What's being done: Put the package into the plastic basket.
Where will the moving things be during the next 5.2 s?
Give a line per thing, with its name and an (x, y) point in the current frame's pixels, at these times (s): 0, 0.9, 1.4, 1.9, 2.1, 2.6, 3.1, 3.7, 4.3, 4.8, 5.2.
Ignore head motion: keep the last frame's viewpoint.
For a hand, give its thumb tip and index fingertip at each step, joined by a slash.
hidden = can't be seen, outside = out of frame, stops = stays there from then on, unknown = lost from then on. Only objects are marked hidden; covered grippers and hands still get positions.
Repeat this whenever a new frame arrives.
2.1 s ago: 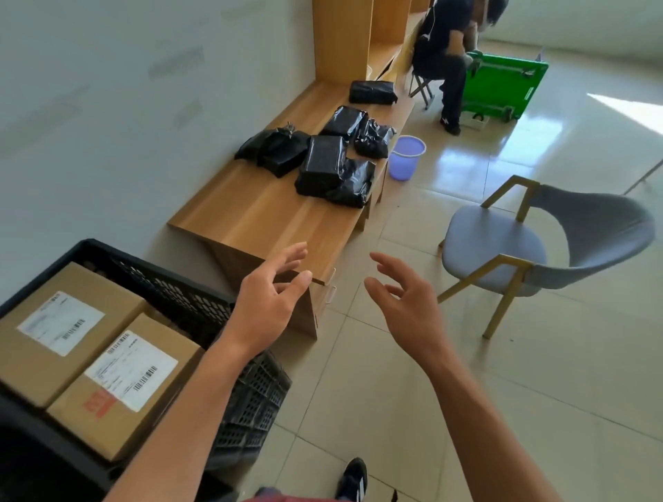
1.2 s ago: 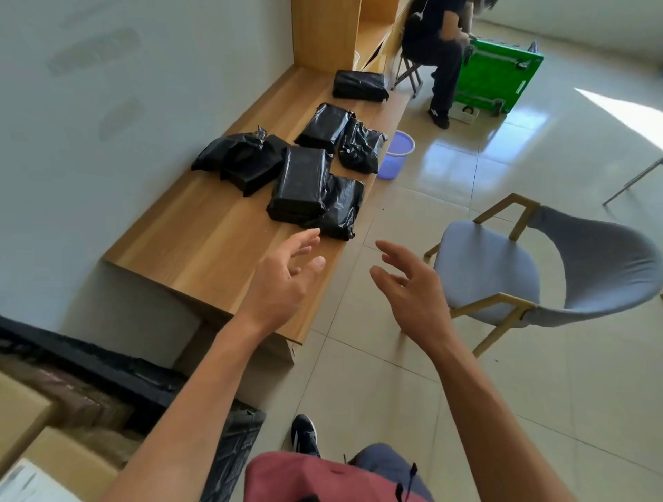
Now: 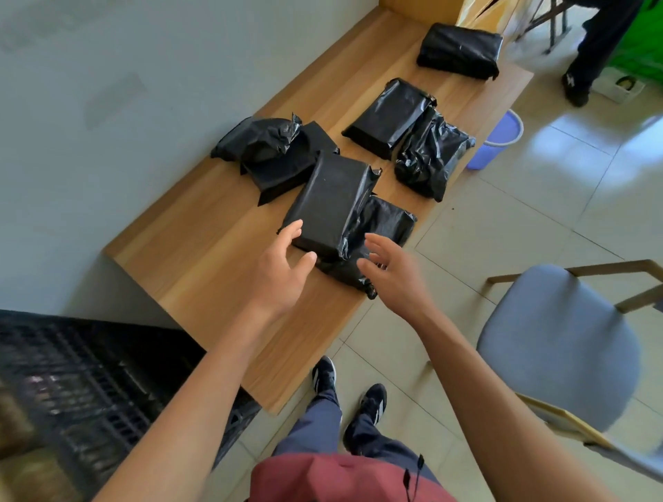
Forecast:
black plastic mailer package with white label: (334, 203) (334, 200) (342, 190) (340, 197) (327, 208) (327, 198) (328, 182) (363, 176) (373, 190) (373, 206) (315, 248)
left hand: (310, 253)/(300, 220) (312, 233)/(299, 209) (332, 247)/(313, 195) (337, 244)/(319, 197) (328, 236)/(302, 200) (285, 212)/(287, 213) (297, 223)/(315, 217) (305, 228)/(311, 224) (340, 228)/(330, 195) (347, 251)/(334, 216) (289, 305)/(272, 271)
right hand: (361, 260)/(369, 232) (340, 241)/(343, 211) (359, 221)/(369, 195) (369, 208)/(372, 190) (367, 204)/(362, 189) (384, 214)/(393, 191) (367, 204)/(383, 192) (388, 198)/(398, 177) (405, 201)/(408, 185) (415, 227)/(407, 199) (355, 266)/(342, 238)

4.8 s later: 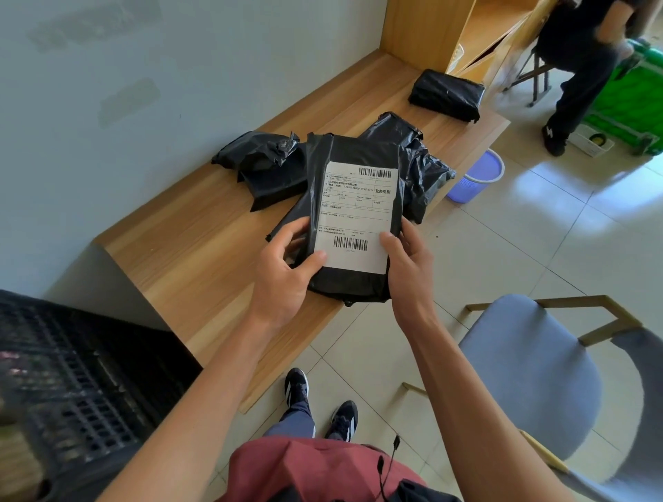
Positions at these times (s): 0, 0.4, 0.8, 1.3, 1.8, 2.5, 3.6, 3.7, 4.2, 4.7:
black plastic mailer package with white label: (353, 217) (293, 254) (94, 339) outside outside outside outside outside outside outside
left hand: (324, 251)/(316, 220) (267, 294)/(255, 261) (75, 399)/(48, 368) outside outside outside outside outside outside outside
right hand: (386, 236)/(381, 212) (330, 266)/(320, 239) (142, 338)/(107, 320) outside outside outside outside outside outside outside

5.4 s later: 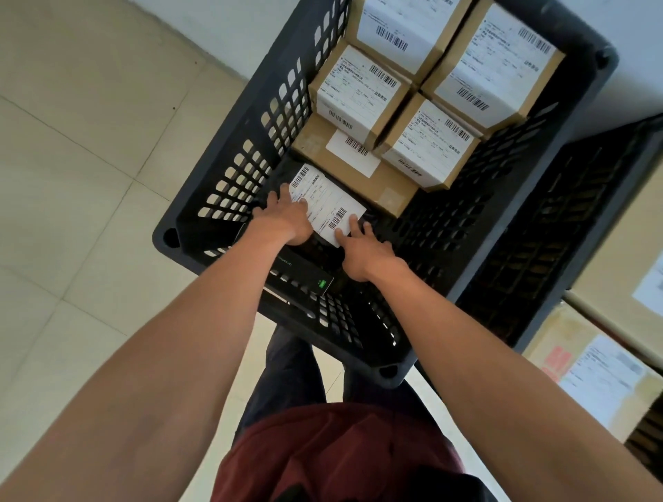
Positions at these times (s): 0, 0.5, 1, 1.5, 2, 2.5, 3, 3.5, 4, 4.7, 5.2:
left hand: (301, 225)/(301, 199) (321, 188)/(332, 160) outside outside outside outside outside outside outside outside outside
right hand: (359, 261)/(339, 230) (423, 238)/(426, 206) outside outside outside outside outside outside outside outside outside

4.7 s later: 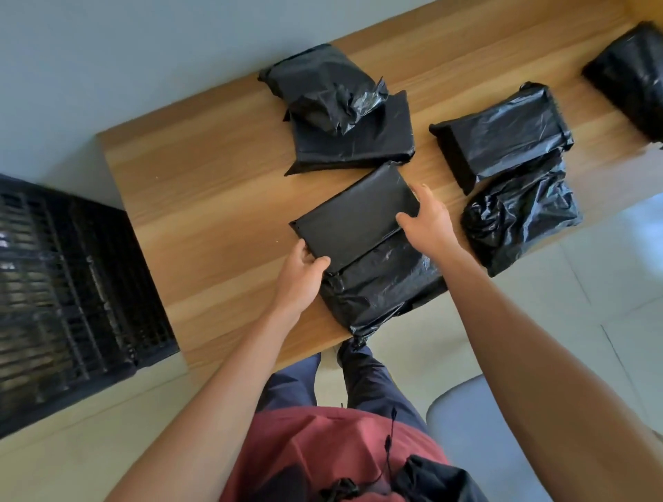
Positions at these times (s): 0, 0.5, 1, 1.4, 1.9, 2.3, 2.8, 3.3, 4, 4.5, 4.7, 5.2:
flat black plastic mailer package with white label: (355, 216) (343, 210) (337, 199) (334, 198) (347, 197) (353, 173) (364, 176) (315, 207) (13, 399) outside outside outside
left hand: (327, 255)/(314, 235) (314, 259)/(283, 225) (305, 264)/(256, 208) (301, 256)/(275, 227) (298, 250)/(298, 238) (312, 245)/(321, 241) (287, 223)/(268, 195) (290, 257)/(268, 219) outside outside outside outside
right hand: (400, 215)/(410, 187) (393, 206)/(407, 175) (401, 197)/(412, 149) (406, 195)/(417, 142) (400, 181)/(442, 143) (370, 203)/(381, 168) (390, 210)/(399, 171) (349, 230)/(351, 204) (17, 435)/outside outside outside outside

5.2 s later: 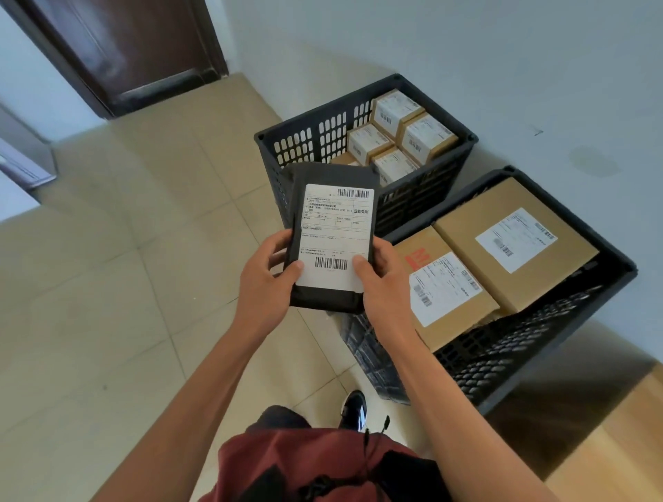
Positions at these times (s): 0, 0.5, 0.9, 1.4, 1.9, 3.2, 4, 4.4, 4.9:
flat black plastic mailer package with white label: (333, 236) (299, 153) (329, 105) (361, 119) (345, 147) (349, 190) (358, 199) (357, 207) (359, 215)
left hand: (295, 263)/(296, 230) (269, 167)/(273, 149) (307, 118)/(318, 106) (333, 136)/(346, 126) (329, 170)/(350, 160) (333, 197)/(351, 198) (328, 216)/(353, 210) (325, 220)/(346, 218) (326, 226)/(342, 222)
right hand: (358, 258)/(360, 240) (314, 171)/(320, 157) (343, 130)/(353, 124) (362, 131)/(394, 125) (344, 154)/(381, 147) (349, 186)/(360, 195) (337, 218)/(364, 204) (335, 228)/(361, 212) (336, 231)/(360, 219)

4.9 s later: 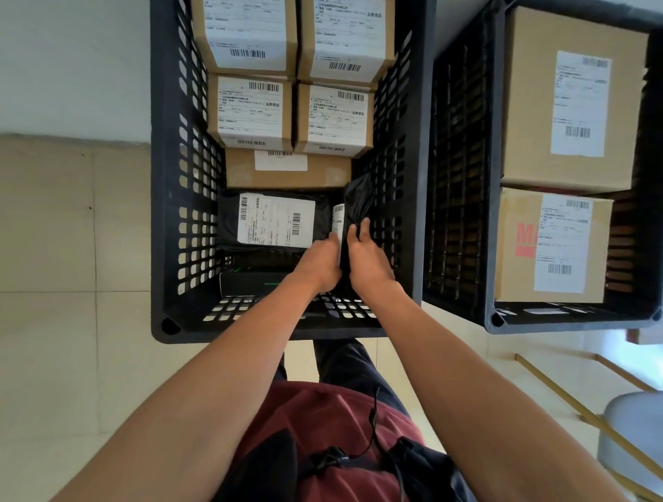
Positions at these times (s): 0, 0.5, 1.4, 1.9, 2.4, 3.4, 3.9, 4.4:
flat black plastic mailer package with white label: (350, 219) (350, 219) (370, 319) hidden hidden hidden hidden hidden
left hand: (336, 270)/(334, 241) (339, 269)/(335, 245) (482, 274)/(496, 227) outside outside outside outside outside
right hand: (363, 269)/(357, 224) (356, 268)/(353, 226) (525, 306)/(556, 276) outside outside outside outside outside

